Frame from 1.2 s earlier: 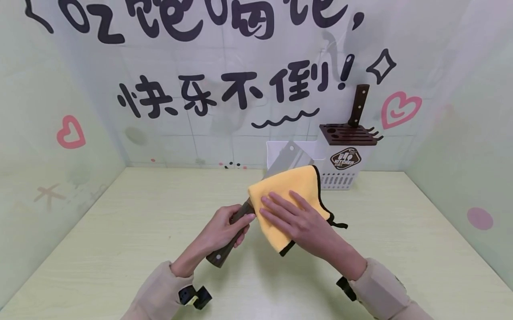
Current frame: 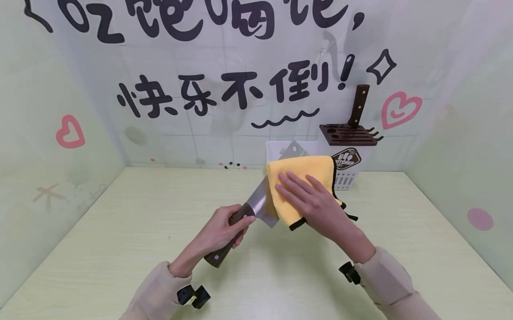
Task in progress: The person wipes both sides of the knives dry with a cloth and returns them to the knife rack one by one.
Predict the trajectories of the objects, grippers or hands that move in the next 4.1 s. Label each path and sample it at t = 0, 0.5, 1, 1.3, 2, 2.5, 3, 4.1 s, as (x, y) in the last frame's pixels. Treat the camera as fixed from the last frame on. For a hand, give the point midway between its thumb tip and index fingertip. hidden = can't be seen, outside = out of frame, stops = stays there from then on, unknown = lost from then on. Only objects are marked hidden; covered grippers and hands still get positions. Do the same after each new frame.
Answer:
yellow cloth with black trim: (304, 188) (311, 182) (317, 179) (320, 176) (325, 175) (326, 175) (321, 179) (296, 201)
right hand: (282, 191) (289, 186) (296, 183) (300, 181) (304, 180) (304, 180) (298, 183) (271, 202)

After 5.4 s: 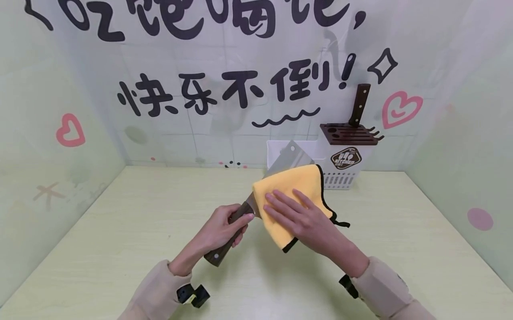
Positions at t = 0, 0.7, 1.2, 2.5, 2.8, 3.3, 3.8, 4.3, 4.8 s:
yellow cloth with black trim: (293, 203) (304, 190) (312, 181) (319, 178) (312, 185) (304, 192) (297, 199) (287, 208) (287, 211)
right hand: (271, 208) (283, 192) (292, 185) (296, 184) (291, 188) (282, 194) (274, 202) (265, 212) (264, 214)

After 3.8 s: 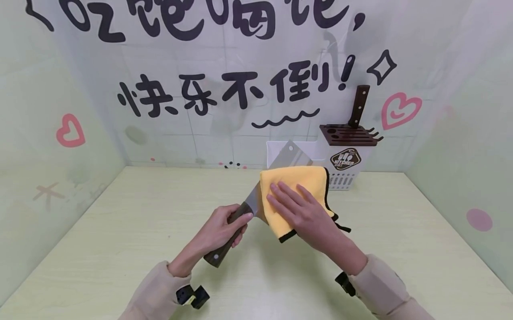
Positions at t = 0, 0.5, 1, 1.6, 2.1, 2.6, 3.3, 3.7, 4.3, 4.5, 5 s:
yellow cloth with black trim: (297, 199) (287, 209) (287, 211) (291, 210) (298, 203) (304, 195) (313, 184) (319, 179) (324, 177) (324, 178) (319, 184)
right hand: (273, 202) (264, 212) (264, 214) (269, 214) (278, 207) (284, 198) (294, 188) (299, 184) (303, 183) (303, 183) (297, 189)

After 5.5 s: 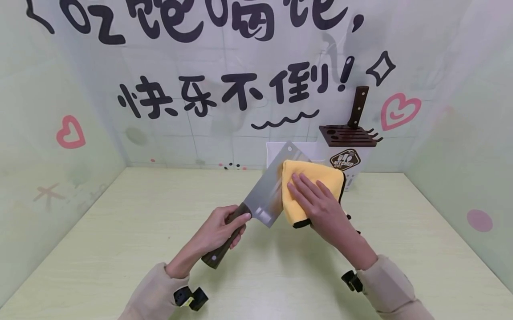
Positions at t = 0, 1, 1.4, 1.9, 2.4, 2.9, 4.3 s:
yellow cloth with black trim: (313, 190) (294, 210) (290, 216) (289, 217) (292, 213) (303, 202) (322, 180)
right hand: (291, 195) (271, 211) (268, 219) (268, 222) (273, 218) (283, 205) (301, 186)

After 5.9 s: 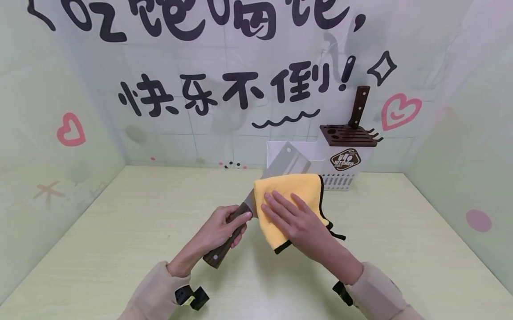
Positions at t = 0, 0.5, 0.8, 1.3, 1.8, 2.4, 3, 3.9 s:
steel cleaver with dark wooden handle: (263, 194) (262, 194) (264, 196) (267, 201) (268, 199) (269, 203) (269, 204) (272, 199)
yellow cloth with black trim: (291, 209) (286, 211) (285, 210) (285, 205) (296, 192) (312, 180) (318, 176) (310, 185)
left hand: (244, 219) (243, 220) (243, 221) (245, 225) (246, 224) (247, 229) (247, 229) (251, 221)
right hand: (267, 210) (263, 214) (263, 213) (263, 210) (274, 195) (292, 185) (299, 180) (289, 187)

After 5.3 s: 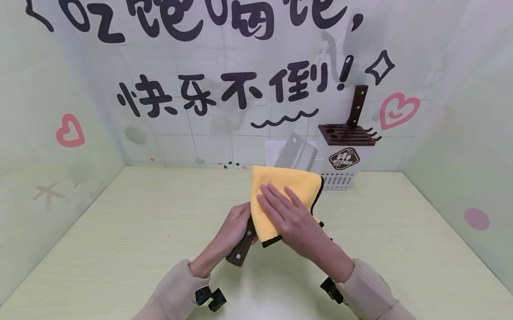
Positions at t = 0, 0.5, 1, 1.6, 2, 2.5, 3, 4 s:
steel cleaver with dark wooden handle: (273, 190) (270, 184) (267, 178) (265, 175) (264, 174) (263, 174) (267, 176) (271, 182)
yellow cloth with black trim: (285, 203) (279, 211) (276, 221) (275, 234) (272, 243) (273, 241) (279, 224) (288, 200)
left hand: (254, 208) (249, 202) (245, 200) (244, 194) (246, 191) (245, 192) (246, 195) (251, 195)
right hand: (261, 203) (254, 212) (251, 223) (251, 242) (249, 257) (251, 255) (256, 233) (264, 203)

